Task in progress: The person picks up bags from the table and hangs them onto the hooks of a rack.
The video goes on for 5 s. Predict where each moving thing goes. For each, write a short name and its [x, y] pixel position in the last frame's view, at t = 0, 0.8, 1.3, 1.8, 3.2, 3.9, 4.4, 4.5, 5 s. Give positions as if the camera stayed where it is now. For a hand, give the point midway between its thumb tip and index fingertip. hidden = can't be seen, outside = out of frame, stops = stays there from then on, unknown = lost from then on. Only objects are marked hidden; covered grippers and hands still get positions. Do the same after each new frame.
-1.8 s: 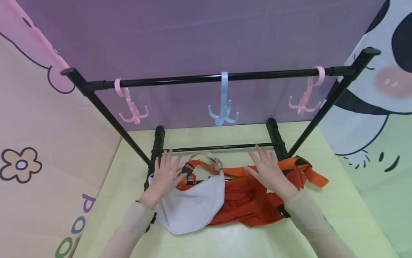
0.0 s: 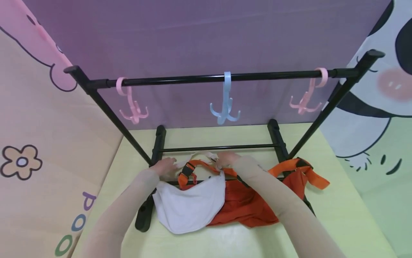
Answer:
white sling bag: [190, 206] [190, 205] [190, 206] [188, 206] [188, 209] [188, 211] [188, 214] [187, 214] [176, 204]
left hand: [178, 164] [174, 173] [176, 171] [174, 168] [170, 150] [170, 137] [167, 136] [166, 135] [155, 134]
right hand: [221, 166] [218, 165] [218, 166] [219, 160] [211, 151] [203, 158] [188, 147] [186, 146] [176, 138]

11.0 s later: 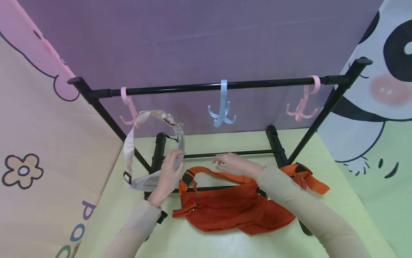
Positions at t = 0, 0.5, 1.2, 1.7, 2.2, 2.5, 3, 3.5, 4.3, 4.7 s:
left hand: [185, 156] [197, 168] [193, 173] [191, 172] [194, 174] [193, 172] [188, 169] [190, 166] [195, 160] [196, 159]
right hand: [214, 165] [233, 172] [242, 175] [242, 176] [243, 176] [244, 174] [240, 170] [236, 172] [231, 166] [233, 162]

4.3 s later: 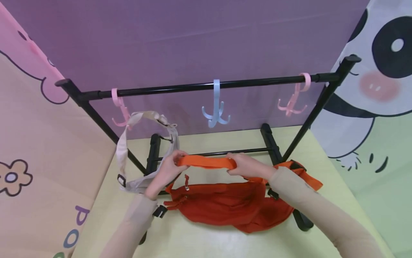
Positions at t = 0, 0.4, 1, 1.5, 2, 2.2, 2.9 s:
orange waist bag with zipper pulls: [219, 204] [218, 201] [220, 183] [223, 182] [223, 175] [224, 172] [224, 164]
left hand: [190, 161] [191, 160] [192, 155] [195, 147] [196, 133] [197, 128] [197, 118]
right hand: [226, 166] [228, 162] [232, 151] [237, 139] [241, 125] [243, 119] [242, 108]

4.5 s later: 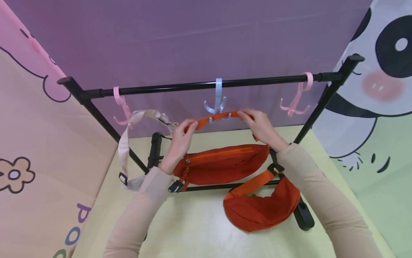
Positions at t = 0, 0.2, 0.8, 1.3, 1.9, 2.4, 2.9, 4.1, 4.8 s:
orange waist bag with zipper pulls: [222, 165] [222, 165] [222, 163] [224, 159] [227, 156] stops
left hand: [198, 123] [199, 123] [201, 124] [204, 126] [201, 126] [211, 140] [227, 158] [239, 185] [243, 188]
right hand: [239, 113] [238, 115] [235, 118] [237, 119] [242, 118] [252, 123] [269, 133] [277, 160] [274, 167]

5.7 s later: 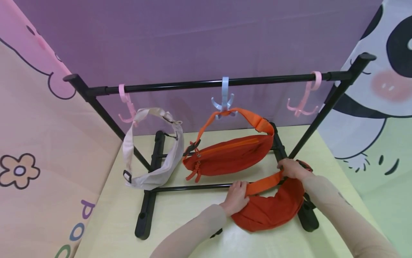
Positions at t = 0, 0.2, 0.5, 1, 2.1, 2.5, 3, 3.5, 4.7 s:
orange crescent sling bag: [270, 212] [270, 212] [270, 213] [270, 215] [269, 217] [271, 218] [272, 216] [269, 207] [272, 190]
left hand: [249, 190] [249, 189] [249, 191] [249, 191] [247, 184] [248, 182] [251, 179] [253, 174] [262, 152]

